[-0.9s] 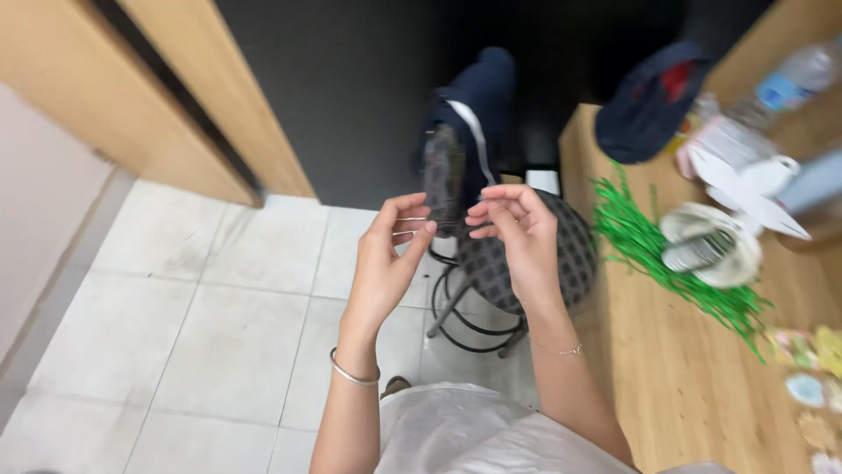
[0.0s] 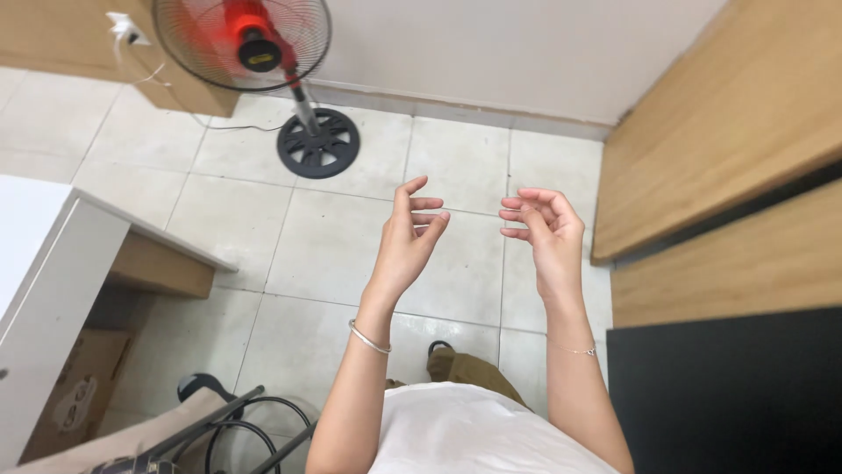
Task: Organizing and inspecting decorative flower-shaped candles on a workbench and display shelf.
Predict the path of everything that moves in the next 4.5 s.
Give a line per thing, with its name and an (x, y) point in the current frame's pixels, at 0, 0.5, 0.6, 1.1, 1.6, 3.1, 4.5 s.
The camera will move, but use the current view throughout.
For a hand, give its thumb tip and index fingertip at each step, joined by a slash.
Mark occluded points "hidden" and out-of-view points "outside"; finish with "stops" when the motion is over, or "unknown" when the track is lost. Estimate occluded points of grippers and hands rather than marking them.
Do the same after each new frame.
left hand: (444, 216)/(423, 180) (305, 171)/(269, 154) (265, 156)/(228, 142) (60, 79)/(36, 72) outside outside outside
right hand: (526, 204)/(519, 193) (360, 127)/(350, 122) (315, 113)/(305, 108) (105, 39)/(94, 37) outside outside outside

